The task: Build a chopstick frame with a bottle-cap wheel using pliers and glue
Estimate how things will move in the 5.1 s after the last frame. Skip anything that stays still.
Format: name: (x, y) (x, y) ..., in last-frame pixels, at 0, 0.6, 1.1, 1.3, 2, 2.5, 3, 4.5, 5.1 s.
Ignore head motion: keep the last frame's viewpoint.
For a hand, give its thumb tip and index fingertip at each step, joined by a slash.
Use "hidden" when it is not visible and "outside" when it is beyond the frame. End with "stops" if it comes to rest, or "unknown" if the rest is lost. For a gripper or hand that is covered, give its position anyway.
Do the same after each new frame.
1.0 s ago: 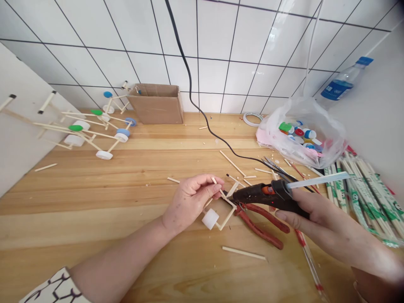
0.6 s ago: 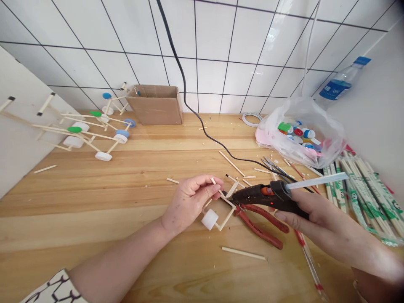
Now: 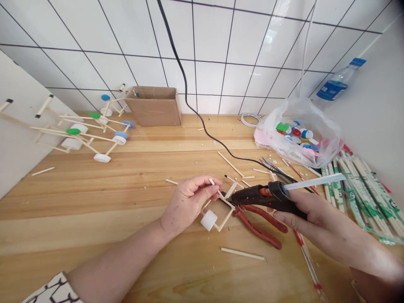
left hand: (218, 187)/(222, 190) (219, 187)/(223, 190) (220, 187)/(223, 190) (219, 187)/(222, 190) (219, 187)/(222, 189) (218, 186)/(222, 188) (219, 188)/(224, 191) (223, 195)/(230, 196) (224, 197)/(232, 198)
right hand: (274, 213)/(273, 212) (273, 213)/(270, 210) (273, 212)/(278, 218) (274, 213)/(278, 218) (272, 212)/(272, 214) (273, 212)/(274, 215) (272, 211)/(275, 215) (272, 211)/(275, 213) (273, 211)/(280, 217)

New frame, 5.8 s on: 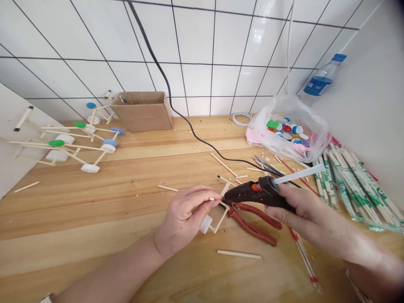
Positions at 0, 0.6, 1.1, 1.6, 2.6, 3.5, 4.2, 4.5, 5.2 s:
black hot glue gun: (259, 192) (258, 191) (260, 195) (250, 223) (236, 248) (241, 245) (259, 198) (257, 193) (256, 186)
right hand: (263, 206)/(272, 213) (261, 204)/(263, 206) (265, 208)/(263, 207) (269, 224)/(249, 214) (273, 254)/(247, 229) (279, 251)/(252, 229) (268, 209)/(264, 209) (263, 205)/(260, 204) (263, 202)/(248, 185)

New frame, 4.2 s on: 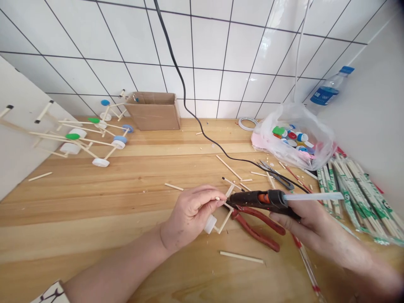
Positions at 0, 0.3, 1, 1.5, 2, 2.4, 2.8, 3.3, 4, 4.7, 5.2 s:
black hot glue gun: (265, 201) (262, 196) (262, 190) (265, 191) (265, 190) (264, 190) (265, 189) (272, 164) (222, 142) (217, 156) (217, 156)
chopstick frame with white bottle-cap wheel: (221, 211) (221, 211) (222, 212) (222, 211) (222, 212) (223, 211) (223, 211) (223, 213) (224, 212) (225, 214) (226, 218)
right hand: (273, 213)/(269, 213) (268, 209)/(265, 208) (268, 206)/(253, 189) (271, 208)/(255, 189) (270, 208)/(255, 189) (269, 208)/(254, 189) (269, 206)/(254, 189) (275, 176)/(269, 175) (229, 148)/(229, 152) (240, 171)/(235, 168) (246, 212)/(239, 212)

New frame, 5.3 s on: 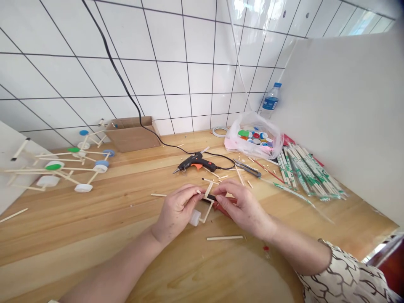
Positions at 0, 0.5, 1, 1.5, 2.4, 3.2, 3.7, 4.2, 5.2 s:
chopstick frame with white bottle-cap wheel: (204, 205) (204, 207) (204, 206) (204, 206) (205, 206) (204, 207) (203, 211) (202, 211) (199, 212)
right hand: (218, 197)/(212, 198) (218, 200)/(214, 204) (226, 193)/(223, 196) (228, 191)/(226, 196) (229, 192)/(226, 197) (222, 204)/(210, 191) (214, 209)/(198, 194) (213, 207)/(196, 195) (213, 209)/(195, 196)

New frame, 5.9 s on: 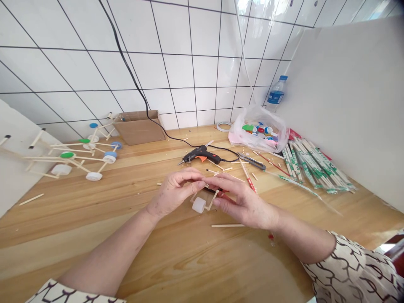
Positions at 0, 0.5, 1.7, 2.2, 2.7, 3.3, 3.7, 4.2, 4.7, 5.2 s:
right hand: (215, 201)/(200, 182) (227, 186)/(220, 177) (228, 190)/(224, 190) (228, 191)/(223, 191) (229, 191)/(224, 191) (229, 191)/(224, 192) (229, 191)/(224, 192) (228, 192)/(222, 192) (226, 194)/(221, 199) (226, 195)/(221, 198)

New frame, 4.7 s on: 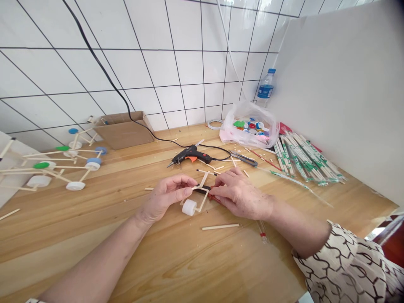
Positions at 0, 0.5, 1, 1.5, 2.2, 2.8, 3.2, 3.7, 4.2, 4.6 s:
chopstick frame with white bottle-cap wheel: (198, 196) (198, 196) (198, 196) (199, 195) (198, 193) (196, 191) (194, 192) (187, 192) (191, 195) (193, 195)
left hand: (195, 190)/(196, 185) (195, 189)/(196, 185) (195, 189)/(197, 186) (195, 188)/(197, 186) (194, 189)/(197, 185) (193, 192)/(196, 180) (194, 190)/(197, 180) (189, 180)/(193, 179) (191, 186)/(197, 185) (192, 185)/(198, 185)
right hand: (216, 195)/(212, 200) (216, 195)/(211, 199) (216, 195)/(211, 199) (216, 196)/(210, 199) (212, 187)/(208, 191) (203, 179)/(195, 183) (197, 190)/(192, 194) (188, 185)/(184, 194) (199, 188)/(185, 190) (200, 187)/(188, 191)

